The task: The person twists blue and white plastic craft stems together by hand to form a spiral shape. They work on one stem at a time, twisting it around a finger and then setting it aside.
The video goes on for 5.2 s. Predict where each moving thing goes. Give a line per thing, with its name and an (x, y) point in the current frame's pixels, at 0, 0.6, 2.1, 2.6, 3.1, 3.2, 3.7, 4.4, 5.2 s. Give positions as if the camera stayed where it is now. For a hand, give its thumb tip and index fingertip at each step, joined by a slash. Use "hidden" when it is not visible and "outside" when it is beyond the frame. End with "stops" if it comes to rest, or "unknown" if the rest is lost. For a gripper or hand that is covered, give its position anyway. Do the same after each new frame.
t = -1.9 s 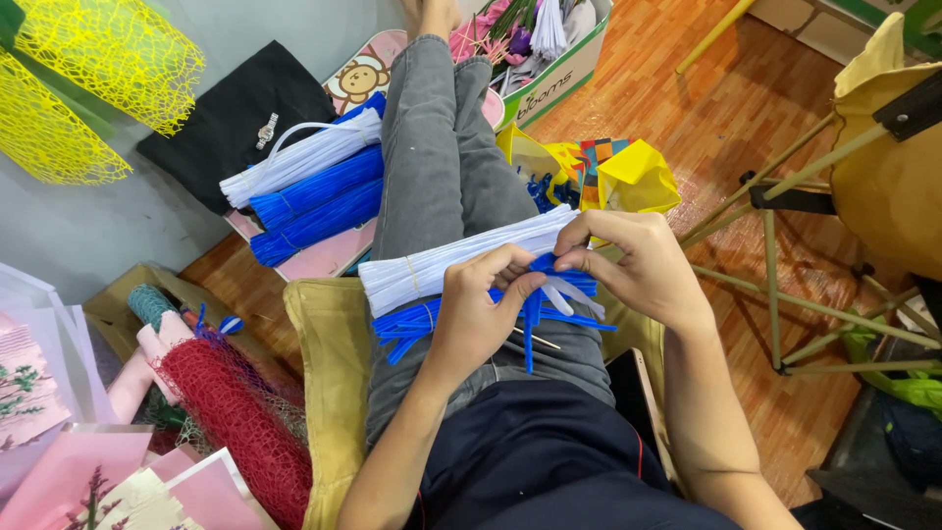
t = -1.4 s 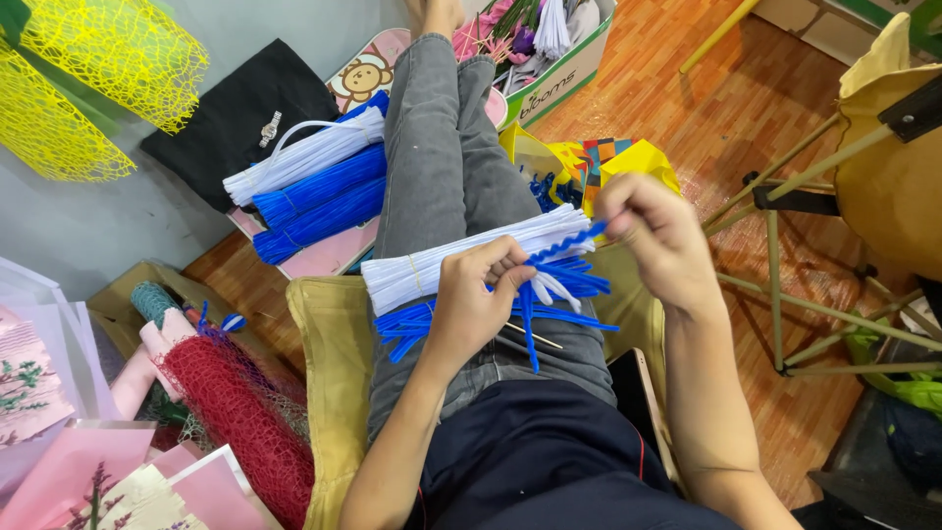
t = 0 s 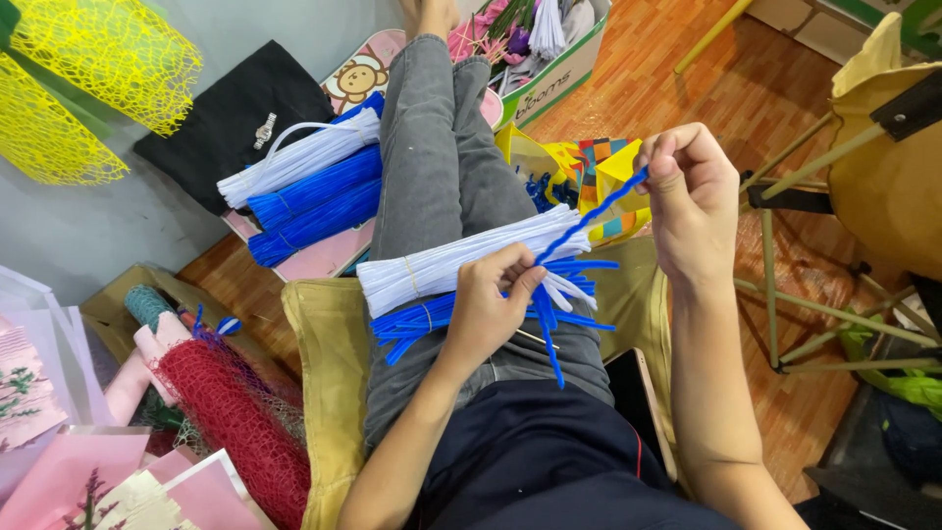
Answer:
blue and white pipe cleaner piece with two twisted ends: (551, 271) (553, 275) (545, 250) (555, 253) (554, 253) (560, 258) (553, 254) (556, 259) (560, 260)
left hand: (543, 265)/(535, 277) (543, 266)/(534, 281) (532, 257)/(533, 259) (557, 271)/(555, 294) (551, 275)/(552, 296) (552, 283)/(551, 304) (551, 277)/(546, 298) (554, 290)/(544, 316) (565, 292)/(563, 277)
right hand: (661, 149)/(661, 162) (639, 186)/(642, 182) (522, 236)/(482, 235) (539, 266)/(503, 254) (535, 271)/(504, 279) (541, 278)/(511, 288) (549, 251)/(499, 224) (546, 263)/(496, 229) (534, 255)/(484, 240)

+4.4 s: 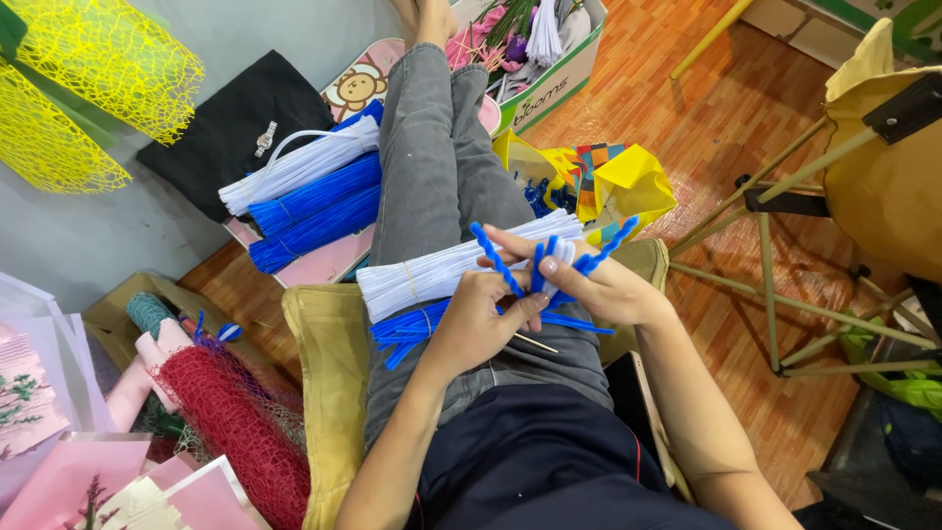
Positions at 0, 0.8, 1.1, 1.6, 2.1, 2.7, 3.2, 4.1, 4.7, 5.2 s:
blue and white pipe cleaner piece with two twisted ends: (551, 262) (555, 263) (561, 264) (570, 271) (575, 270) (573, 271) (577, 270) (557, 259) (572, 261) (571, 262)
left hand: (549, 292)/(540, 318) (560, 295)/(558, 279) (554, 281)/(558, 268) (547, 271)/(551, 313) (559, 281)/(563, 299) (549, 287)/(549, 324) (564, 292)/(572, 274) (541, 271)/(551, 259) (565, 281)/(559, 251) (567, 287)/(563, 256)
right hand: (541, 266)/(492, 233) (529, 258)/(480, 244) (550, 258)/(488, 244) (535, 276)/(479, 231) (581, 244)/(509, 203) (549, 268)/(482, 240) (556, 261)/(491, 225) (590, 257)/(514, 181) (599, 250)/(504, 200) (619, 226)/(516, 191)

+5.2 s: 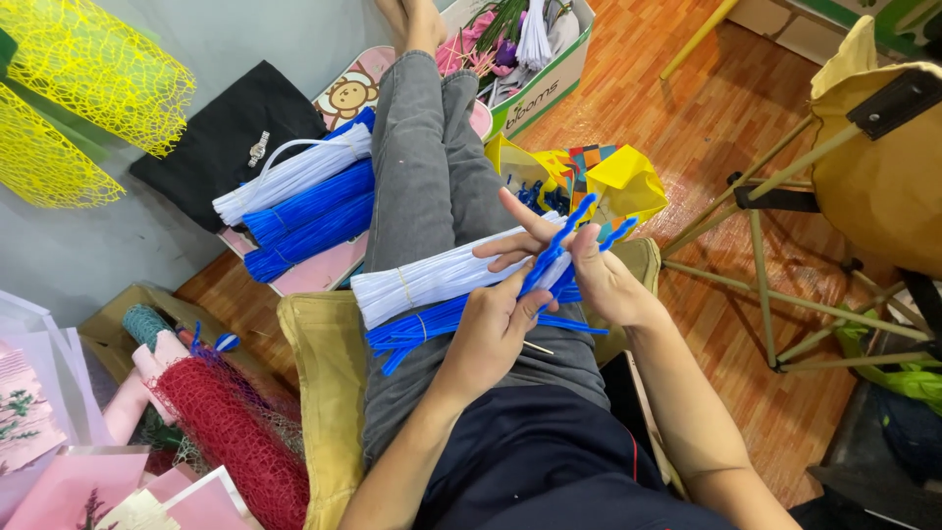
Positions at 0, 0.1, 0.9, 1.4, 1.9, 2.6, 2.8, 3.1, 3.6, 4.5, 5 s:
blue and white pipe cleaner piece with two twisted ends: (558, 264) (558, 264) (553, 268) (547, 268) (550, 271) (545, 272) (537, 269) (548, 275) (548, 284) (563, 269) (558, 274)
left hand: (555, 289)/(551, 258) (554, 286)/(552, 257) (553, 291)/(534, 337) (545, 277)/(559, 297) (554, 277)/(563, 303) (545, 283)/(551, 264) (534, 279)/(547, 264) (553, 290)/(563, 301) (552, 308)/(559, 340) (557, 292)/(558, 282) (539, 280)/(548, 278)
right hand: (602, 227)/(502, 195) (603, 228)/(498, 196) (535, 275)/(468, 249) (552, 274)/(479, 221) (541, 269)/(481, 224) (552, 261)/(482, 216) (550, 262)/(481, 211) (546, 275)/(472, 236) (528, 286)/(460, 254) (551, 261)/(481, 235) (554, 256)/(474, 233)

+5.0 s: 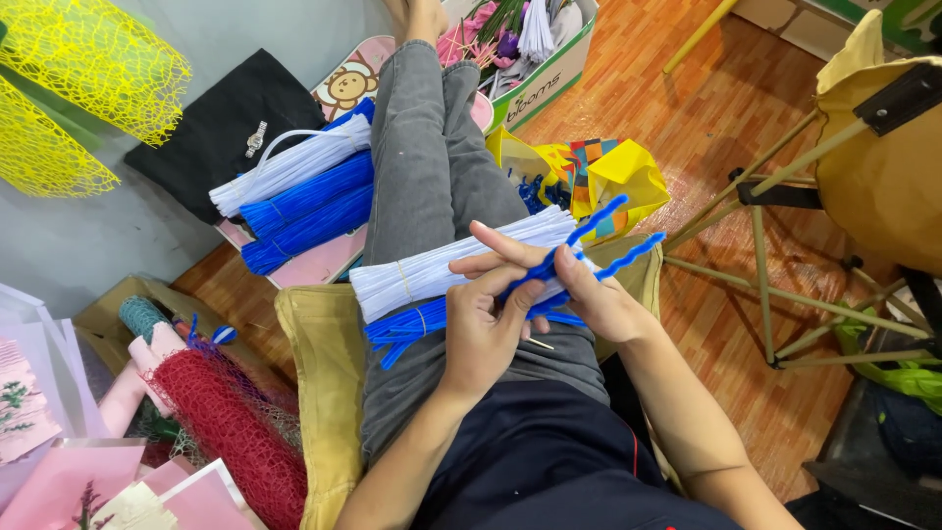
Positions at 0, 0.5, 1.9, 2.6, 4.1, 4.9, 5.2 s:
blue and white pipe cleaner piece with two twisted ends: (561, 269) (567, 271) (566, 276) (565, 270) (563, 286) (582, 268) (584, 268)
left hand: (541, 276)/(550, 273) (552, 282)/(551, 285) (546, 278)/(555, 305) (535, 271)/(546, 262) (559, 287)/(558, 312) (568, 299)/(561, 309) (566, 298)/(545, 276)
right hand: (558, 252)/(476, 227) (571, 247)/(511, 195) (551, 269)/(482, 218) (549, 248)/(482, 211) (538, 273)/(473, 236) (586, 230)/(506, 201) (584, 229)/(512, 196)

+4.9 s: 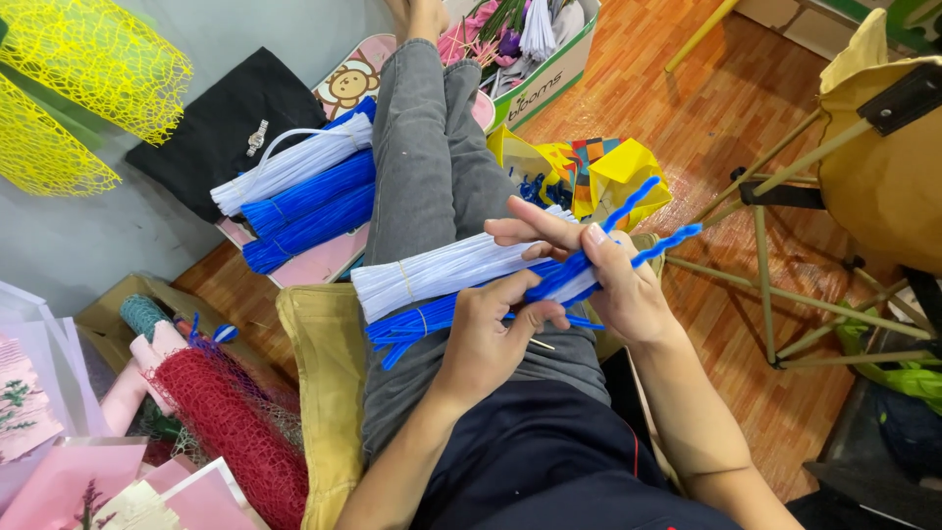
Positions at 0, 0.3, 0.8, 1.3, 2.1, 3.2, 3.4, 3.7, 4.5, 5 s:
blue and white pipe cleaner piece with two twisted ends: (584, 269) (586, 270) (594, 266) (591, 272) (591, 269) (598, 271) (596, 270) (599, 265) (537, 251) (566, 253)
left hand: (570, 301)/(563, 310) (568, 299)/(547, 277) (564, 288)/(566, 276) (546, 287)/(543, 303) (567, 293)/(539, 280) (562, 291)/(544, 297) (561, 292)/(549, 299) (555, 285)/(554, 280) (501, 257)/(520, 258) (533, 270)/(536, 271)
right hand: (588, 232)/(508, 202) (586, 231)/(514, 197) (604, 224)/(530, 189) (586, 256)/(504, 215) (603, 234)/(521, 207) (607, 238)/(524, 209) (603, 238)/(521, 211) (614, 227)/(528, 203) (531, 262)/(480, 239) (546, 261)/(491, 219)

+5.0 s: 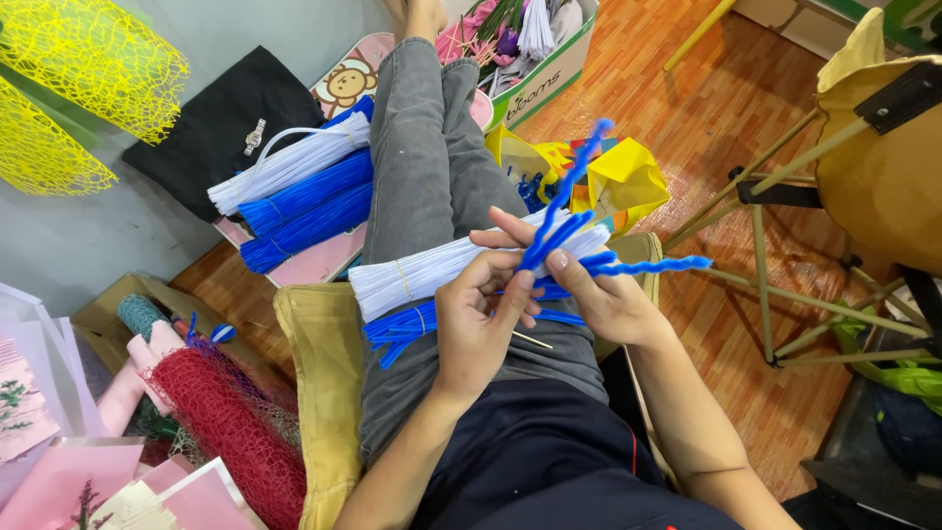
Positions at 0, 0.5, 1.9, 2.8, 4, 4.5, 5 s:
blue and white pipe cleaner piece with two twisted ends: (564, 252) (556, 250) (568, 272) (570, 271) (582, 265) (562, 266) (542, 267)
left hand: (531, 269)/(534, 270) (535, 275)/(529, 290) (549, 294)/(510, 333) (554, 295)/(565, 284) (528, 282)/(537, 290) (537, 266)/(548, 255) (516, 263)/(525, 268)
right hand: (544, 260)/(489, 218) (565, 245)/(495, 208) (539, 267)/(490, 263) (558, 248)/(490, 245) (587, 232)/(508, 221) (567, 240)/(499, 221) (531, 282)/(485, 208)

